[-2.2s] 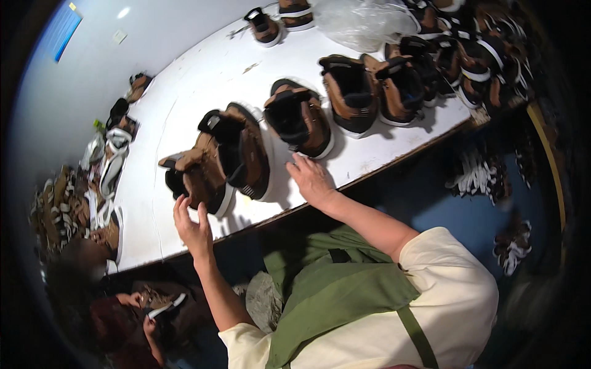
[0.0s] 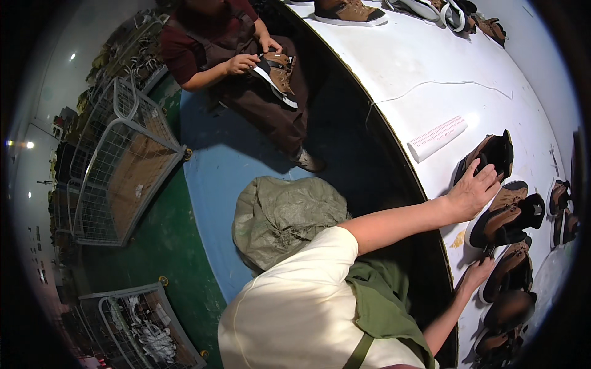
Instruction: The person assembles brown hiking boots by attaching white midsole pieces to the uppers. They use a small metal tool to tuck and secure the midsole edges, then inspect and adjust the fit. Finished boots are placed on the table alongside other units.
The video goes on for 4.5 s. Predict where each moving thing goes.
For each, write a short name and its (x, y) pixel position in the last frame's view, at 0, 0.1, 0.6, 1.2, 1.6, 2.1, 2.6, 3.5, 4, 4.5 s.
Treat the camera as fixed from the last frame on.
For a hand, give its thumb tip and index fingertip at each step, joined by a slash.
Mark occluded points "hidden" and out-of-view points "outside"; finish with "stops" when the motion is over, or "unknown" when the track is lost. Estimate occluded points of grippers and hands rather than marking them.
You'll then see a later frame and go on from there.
brown boot upper with white fabric edge: (485, 161) (486, 161) (486, 162) (488, 164) (488, 170) (502, 164) (486, 186) (494, 179) (493, 172) (495, 167)
pink-handled metal thread snips: (488, 254) (488, 254) (487, 255) (485, 258) (481, 272) stops
left hand: (485, 200)/(495, 183) (484, 200)/(496, 183) (485, 201)/(496, 183) (487, 200)/(497, 183) (482, 191)/(484, 175) (495, 139)/(488, 132) (482, 118)/(474, 135) (505, 123)/(493, 133) (494, 118)/(489, 130) (478, 99)/(478, 103)
right hand: (480, 263)/(487, 253) (479, 265)/(487, 256) (477, 266)/(486, 258) (479, 265)/(487, 258) (461, 256)/(465, 247) (513, 213)/(500, 187) (510, 218)/(482, 219) (519, 203)/(510, 200) (514, 202)/(508, 186) (512, 200)/(509, 182)

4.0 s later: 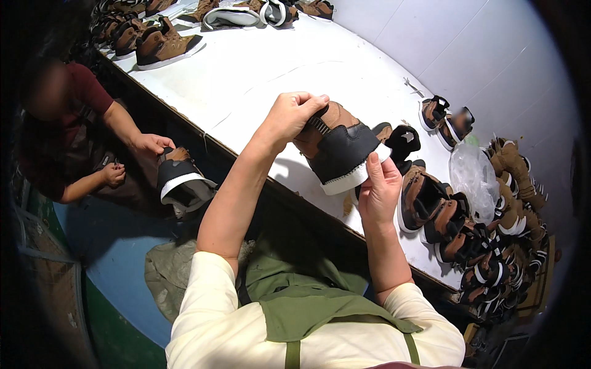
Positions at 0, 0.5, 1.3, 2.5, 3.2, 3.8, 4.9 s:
brown boot upper with white fabric edge: (340, 146) (339, 144) (329, 145) (332, 154) (330, 153) (331, 154) (357, 135)
left hand: (325, 99)/(324, 110) (301, 92)/(304, 94) (324, 160)/(329, 139) (320, 170)/(331, 153) (319, 174)/(330, 156) (322, 166)/(301, 130) (338, 193)/(325, 155)
right hand: (376, 155)/(364, 145) (373, 154)/(363, 142) (359, 173)/(351, 160) (361, 185)/(355, 171) (359, 186)/(353, 171) (361, 187)/(355, 171) (417, 161)/(400, 145)

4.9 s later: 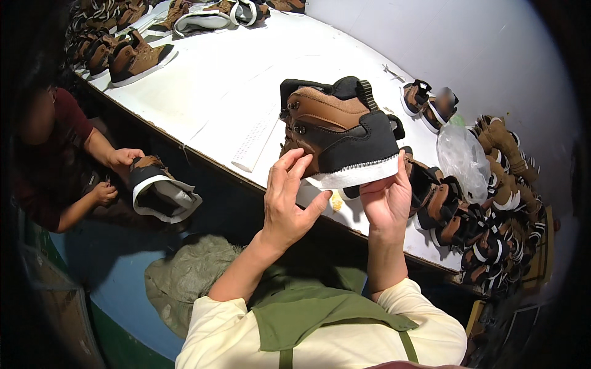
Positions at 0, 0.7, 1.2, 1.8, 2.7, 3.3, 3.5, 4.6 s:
brown boot upper with white fabric edge: (340, 132) (336, 131) (336, 130) (331, 129) (315, 126) (321, 122) (321, 123) (313, 152)
left hand: (326, 193)/(309, 156) (340, 187)/(326, 150) (342, 180)/(325, 146) (355, 179)/(340, 141) (379, 173)/(347, 131) (377, 165)/(352, 128) (379, 172)/(357, 137) (268, 158)/(257, 127)
right hand: (404, 152)/(386, 138) (394, 158)/(374, 142) (395, 159)/(377, 145) (391, 156)/(373, 145) (388, 154)/(383, 167) (389, 153)/(378, 160) (388, 155)/(377, 157) (316, 204)/(311, 207)

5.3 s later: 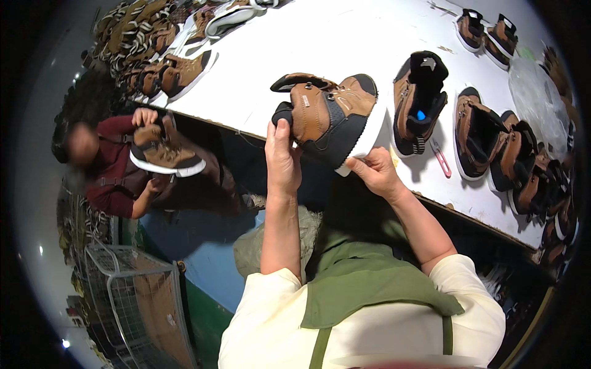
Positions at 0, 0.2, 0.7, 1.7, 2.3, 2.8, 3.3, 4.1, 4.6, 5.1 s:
brown boot upper with white fabric edge: (331, 120) (327, 121) (329, 110) (338, 109) (331, 114) (337, 119) (338, 117) (338, 119) stops
left hand: (274, 121)/(292, 112) (276, 119)/(290, 112) (314, 123)/(298, 99) (341, 102)/(325, 90) (346, 120)/(330, 95) (350, 132)/(336, 103) (350, 133)/(335, 104) (349, 138)/(335, 106) (350, 140)/(335, 109) (351, 142)/(336, 112)
right hand: (344, 163)/(341, 164) (346, 160)/(341, 161) (365, 144)/(354, 136) (360, 176)/(360, 181) (356, 124)/(351, 97) (357, 130)/(352, 110) (358, 132)/(353, 112) unknown

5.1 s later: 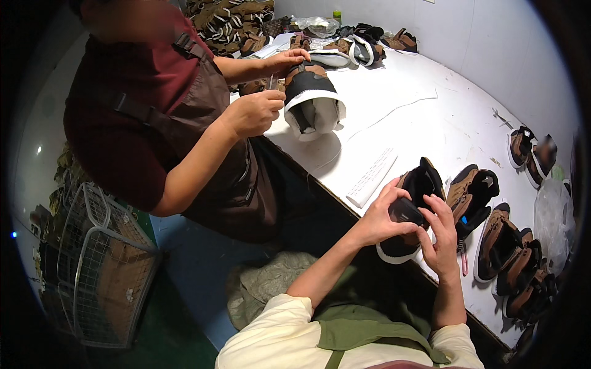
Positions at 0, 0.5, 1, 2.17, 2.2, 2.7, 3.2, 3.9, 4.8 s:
brown boot upper with white fabric edge: (411, 209) (413, 205) (432, 166) (436, 193) (436, 194) (436, 196) (441, 198) (433, 195) (424, 180)
left hand: (413, 229)/(410, 199) (411, 202)/(412, 182) (377, 202)/(385, 197) (415, 213)/(415, 199) (417, 214)/(417, 201) (421, 223)/(420, 209) (428, 223)/(427, 215) (409, 217)/(409, 198) (387, 192)/(401, 194)
right hand: (420, 229)/(422, 211) (419, 211)/(425, 201) (463, 149)/(454, 149) (455, 204)/(460, 185) (455, 205)/(459, 188) (455, 209)/(458, 197) (460, 213)/(461, 198) (453, 204)/(451, 186) (422, 229)/(429, 214)

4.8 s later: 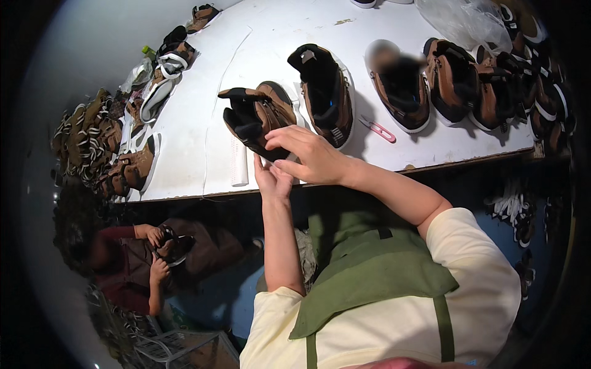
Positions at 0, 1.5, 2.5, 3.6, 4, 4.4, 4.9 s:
brown hiking boot with white sole: (400, 88) (400, 88) (405, 84) (410, 89) (400, 91) (384, 90) (377, 88)
brown hiking boot with white sole: (452, 81) (452, 81) (452, 81) (443, 78) (433, 73) (426, 70) (420, 69)
left hand: (254, 151)/(270, 139) (271, 132)/(249, 116) (271, 105)/(250, 105) (254, 96)/(248, 115) (261, 97)/(252, 108) (276, 107)/(257, 106) (289, 106)/(271, 107)
right hand: (279, 164)/(273, 148) (364, 144)/(366, 128) (395, 126)/(407, 101) (428, 96)/(445, 77) (410, 99)/(429, 74) (399, 109)/(426, 76) (395, 109)/(423, 75)

